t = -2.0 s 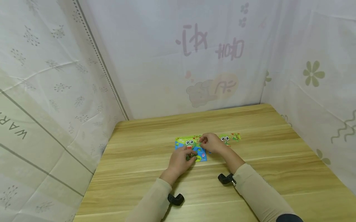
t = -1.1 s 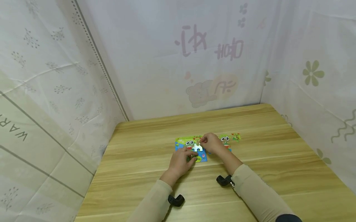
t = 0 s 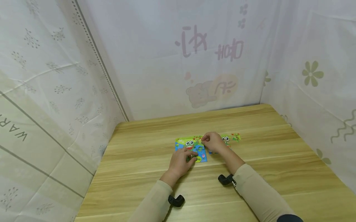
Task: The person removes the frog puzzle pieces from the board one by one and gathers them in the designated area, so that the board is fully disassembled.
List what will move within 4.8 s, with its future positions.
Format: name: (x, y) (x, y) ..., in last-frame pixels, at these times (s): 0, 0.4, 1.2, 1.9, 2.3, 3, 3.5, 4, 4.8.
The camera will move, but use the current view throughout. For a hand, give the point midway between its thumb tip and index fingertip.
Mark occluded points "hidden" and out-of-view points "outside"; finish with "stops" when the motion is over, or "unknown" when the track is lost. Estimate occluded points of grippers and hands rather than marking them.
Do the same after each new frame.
blue and green side puzzle piece: (200, 147) (201, 146) (217, 144) (232, 144) (237, 145) (240, 149) stops
right hand: (198, 142) (201, 141) (217, 140) (233, 140) (237, 141) (240, 144) (240, 146) (240, 145) (229, 142)

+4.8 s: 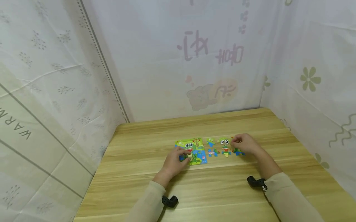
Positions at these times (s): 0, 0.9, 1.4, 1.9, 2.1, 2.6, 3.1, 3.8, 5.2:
left hand: (187, 158) (174, 160) stops
right hand: (228, 144) (197, 149) (187, 154) (183, 157) (182, 158) (181, 161) (182, 160) (181, 159) (188, 157)

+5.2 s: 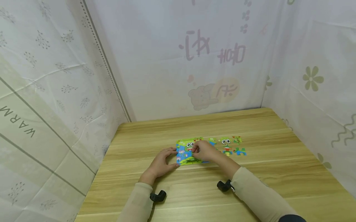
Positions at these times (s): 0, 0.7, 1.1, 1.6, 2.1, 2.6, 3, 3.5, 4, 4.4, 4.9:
blue corner puzzle piece with lily pad: (189, 156) (199, 154) (204, 155) (213, 158) (216, 161) (215, 162) stops
right hand: (189, 156) (199, 155) (206, 155) (213, 158) (215, 161) (216, 162) (216, 163) (216, 163) (216, 163) (215, 159) (205, 155)

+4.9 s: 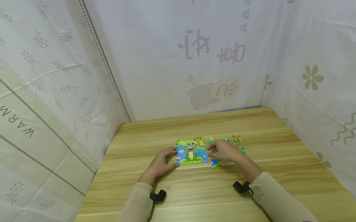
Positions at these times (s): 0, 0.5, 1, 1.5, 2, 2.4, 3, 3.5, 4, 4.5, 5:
right hand: (205, 155) (199, 156) (193, 158) (190, 159) (190, 159) (190, 159) (191, 158) (192, 158) (192, 157) stops

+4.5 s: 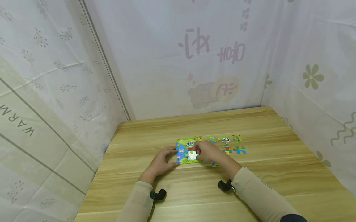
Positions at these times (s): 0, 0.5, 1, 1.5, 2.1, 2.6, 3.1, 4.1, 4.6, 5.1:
frog belly puzzle piece: (192, 155) (192, 155) (196, 153) (202, 154) (212, 154) (219, 154) (226, 157) (230, 159) stops
right hand: (193, 156) (192, 154) (196, 154) (203, 154) (213, 155) (221, 155) (228, 158) (231, 161) stops

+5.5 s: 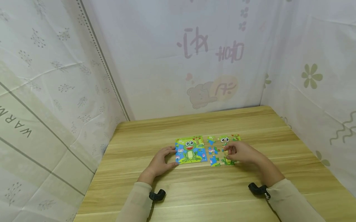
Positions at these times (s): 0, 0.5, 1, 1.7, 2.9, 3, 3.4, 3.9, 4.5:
right hand: (223, 156) (210, 153) (198, 154) (195, 155) (195, 154) (195, 153) (196, 151) stops

